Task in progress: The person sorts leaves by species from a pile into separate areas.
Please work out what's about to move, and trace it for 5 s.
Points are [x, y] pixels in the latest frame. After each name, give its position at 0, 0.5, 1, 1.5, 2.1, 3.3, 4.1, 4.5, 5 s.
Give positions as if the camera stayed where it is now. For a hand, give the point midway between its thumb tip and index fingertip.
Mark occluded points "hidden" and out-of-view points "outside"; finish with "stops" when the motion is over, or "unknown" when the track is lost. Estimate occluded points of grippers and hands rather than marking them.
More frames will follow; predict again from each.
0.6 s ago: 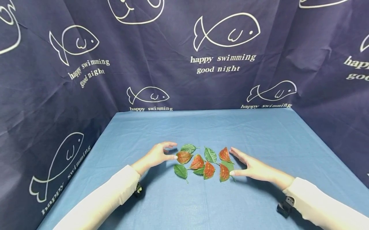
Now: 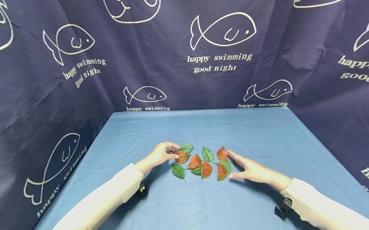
orange-red leaf with green edge: [182, 157] [182, 156] [182, 155] [181, 151] [179, 145] [174, 127] [174, 122] [173, 120] [173, 118]
left hand: [183, 153] [182, 156] [181, 156] [180, 152] [178, 147] [174, 127] [174, 121] [174, 120] [173, 118]

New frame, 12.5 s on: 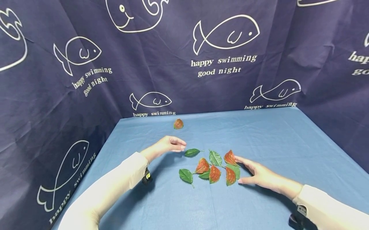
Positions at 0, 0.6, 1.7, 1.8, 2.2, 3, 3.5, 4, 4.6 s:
red leaf: [202, 166] [202, 166] [202, 166] [203, 166] [203, 166] [203, 165] [202, 161] [200, 149] [192, 138]
left hand: [188, 147] [195, 155] [201, 168] [201, 169] [201, 170] [201, 168] [200, 164] [198, 153] [191, 142]

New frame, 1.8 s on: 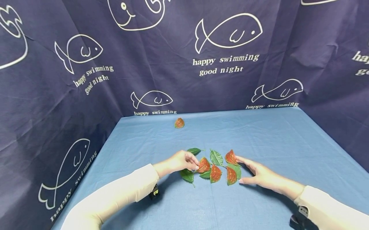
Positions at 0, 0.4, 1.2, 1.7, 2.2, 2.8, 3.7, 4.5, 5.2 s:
red leaf: [204, 165] [204, 166] [204, 164] [203, 160] [201, 149] [193, 137] [189, 129] [190, 128] [189, 123]
left hand: [202, 168] [202, 170] [202, 168] [201, 164] [199, 152] [192, 141] [189, 133] [190, 131] [190, 126]

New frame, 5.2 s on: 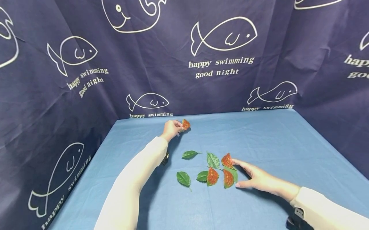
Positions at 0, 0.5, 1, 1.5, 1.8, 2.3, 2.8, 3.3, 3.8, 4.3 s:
left hand: [186, 129] [188, 129] [188, 128] [187, 128] [187, 128] [187, 128] [185, 126] [182, 124] [188, 131] [193, 137]

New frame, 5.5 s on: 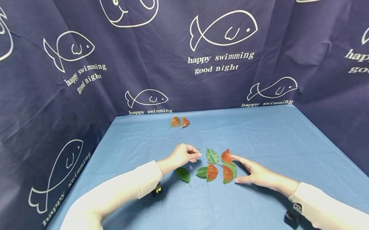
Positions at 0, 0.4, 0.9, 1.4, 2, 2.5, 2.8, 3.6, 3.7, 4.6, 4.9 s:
red leaf: [212, 172] [212, 172] [212, 172] [212, 172] [208, 161] [200, 151] [188, 140] [168, 123] stops
left hand: [205, 156] [209, 165] [211, 175] [210, 174] [205, 164] [198, 153] [186, 142] [166, 125] stops

